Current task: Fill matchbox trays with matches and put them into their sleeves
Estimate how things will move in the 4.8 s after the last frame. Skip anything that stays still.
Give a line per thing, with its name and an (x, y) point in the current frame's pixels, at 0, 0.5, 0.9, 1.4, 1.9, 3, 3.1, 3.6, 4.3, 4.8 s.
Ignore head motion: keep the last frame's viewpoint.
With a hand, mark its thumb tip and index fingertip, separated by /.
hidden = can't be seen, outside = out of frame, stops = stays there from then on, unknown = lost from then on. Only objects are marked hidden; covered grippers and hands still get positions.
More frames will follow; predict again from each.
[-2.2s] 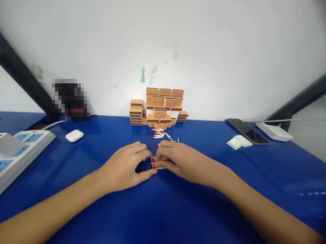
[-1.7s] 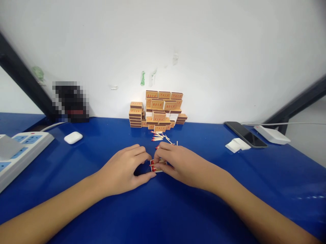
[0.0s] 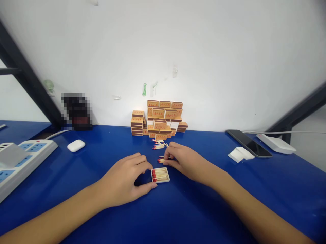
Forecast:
white matchbox tray: (160, 175) (160, 175) (159, 175) (160, 175) (160, 171) (162, 176) (162, 178) (162, 181) (163, 179) (165, 182)
orange matchbox sleeve: (183, 124) (183, 124) (183, 124) (183, 124) (183, 124) (184, 124) (183, 123) (198, 121) (155, 154) (155, 154)
bunch of red-tipped matches: (164, 160) (166, 157) (159, 174) (160, 174) hidden hidden hidden hidden hidden hidden
left hand: (154, 184)/(152, 174) (155, 183)/(153, 173) (155, 183)/(151, 174) (155, 184)/(151, 173) (154, 179)/(153, 168) (155, 181)/(156, 170) (156, 186)/(156, 174) (153, 170)/(152, 154) (152, 162)/(150, 151) (152, 162)/(149, 150)
right hand: (164, 161)/(168, 162) (172, 154)/(175, 159) (163, 167)/(167, 172) (163, 169)/(166, 173) (168, 154)/(169, 158) (186, 121)/(188, 123) (186, 122)/(188, 123) (195, 123)/(198, 129) (161, 187)/(161, 175) (160, 196)/(164, 172)

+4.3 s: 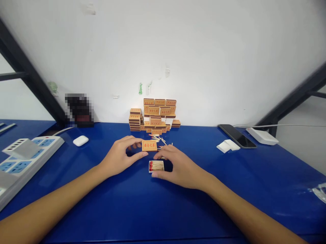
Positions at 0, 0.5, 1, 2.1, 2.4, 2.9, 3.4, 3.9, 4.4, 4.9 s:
white matchbox tray: (156, 166) (159, 168) (162, 166) (166, 147) (166, 147) (166, 145) (162, 149) (154, 145) hidden hidden
orange matchbox sleeve: (149, 145) (149, 145) (148, 143) (152, 149) (152, 149) (151, 147) (154, 150) (153, 146) stops
left hand: (148, 153)/(146, 143) (147, 153)/(145, 143) (147, 151)/(144, 142) (149, 156)/(150, 146) (148, 152)/(151, 145) (148, 150)/(149, 144) (150, 153)/(152, 146) (149, 151)/(149, 144) (149, 151)/(151, 144) (149, 150)/(151, 147)
right hand: (155, 172)/(155, 163) (154, 179)/(158, 161) (162, 175)/(165, 164) (168, 152)/(166, 141) (167, 151)/(166, 141) (166, 149)/(166, 139) (161, 154)/(162, 141) (159, 159)/(158, 136) (157, 167)/(155, 140) (160, 165)/(154, 142)

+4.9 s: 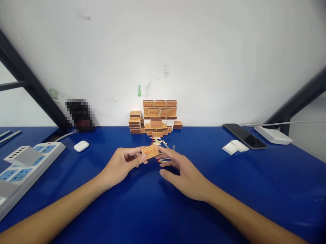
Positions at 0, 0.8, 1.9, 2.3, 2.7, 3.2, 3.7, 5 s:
orange matchbox sleeve: (150, 152) (135, 113) stops
white matchbox tray: (230, 148) (230, 148) (230, 148) (230, 148) (165, 173) (162, 168) stops
bunch of red-tipped matches: hidden (164, 160) (164, 160) (164, 160) (162, 158) (167, 155) (159, 169) (159, 168)
left hand: (148, 155)/(151, 152) (132, 116)/(130, 114) (162, 185)/(159, 162) (156, 180)/(160, 160) (158, 183)/(159, 170) (156, 176)/(157, 167) stops
right hand: (160, 171)/(154, 146) (172, 152)/(166, 149) (159, 166)/(165, 175) (165, 156)/(167, 149) (162, 159)/(167, 159) (171, 153)/(175, 157) (165, 165)/(164, 164) (162, 167)/(160, 171)

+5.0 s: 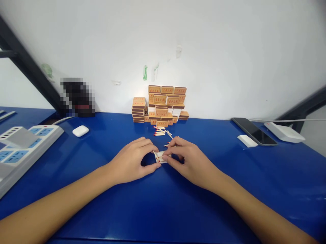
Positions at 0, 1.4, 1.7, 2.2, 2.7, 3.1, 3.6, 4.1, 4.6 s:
bunch of red-tipped matches: (162, 158) (161, 153) (161, 151) (159, 154) (159, 154) (159, 154) (159, 154) hidden hidden
bunch of red-tipped matches: (159, 134) (159, 134) (159, 134) (159, 134) (159, 133) (160, 136) (166, 141) (158, 155) (158, 155)
left hand: (160, 164)/(160, 155) (155, 159)/(160, 137) (155, 157)/(160, 136) (155, 158)/(160, 141) (154, 162)/(159, 151) (154, 162)/(159, 151) (153, 160)/(158, 145) (153, 161)/(161, 140) (153, 161)/(161, 141)
right hand: (165, 157)/(163, 161) (165, 145)/(168, 148) (163, 146)/(164, 149) (172, 143)/(170, 144) (159, 134)/(161, 131) (161, 138)/(164, 136) (169, 140)/(174, 144) (167, 152)/(166, 155) (167, 151)/(165, 155)

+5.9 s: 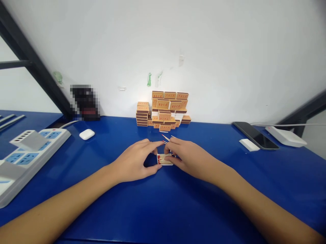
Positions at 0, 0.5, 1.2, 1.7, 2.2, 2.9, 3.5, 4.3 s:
bunch of red-tipped matches: (166, 138) (167, 139) (167, 137) (168, 144) (162, 158) stops
right hand: (167, 156)/(168, 157) (169, 142)/(171, 143) (166, 140)/(169, 139) (171, 143)/(172, 145) (170, 156)/(169, 157) (173, 150)/(174, 151) (174, 153)/(171, 156) (168, 154)/(167, 155)

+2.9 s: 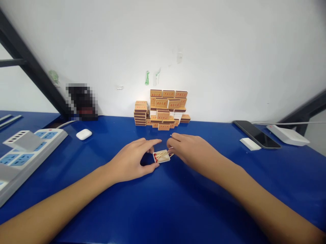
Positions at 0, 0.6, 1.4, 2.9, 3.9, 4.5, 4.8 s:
right hand: (172, 149)/(172, 151) (172, 152)/(170, 155) (166, 154)/(165, 155) (176, 151)/(175, 151) (177, 150)/(179, 154) (176, 148)/(180, 151) (177, 143)/(170, 137)

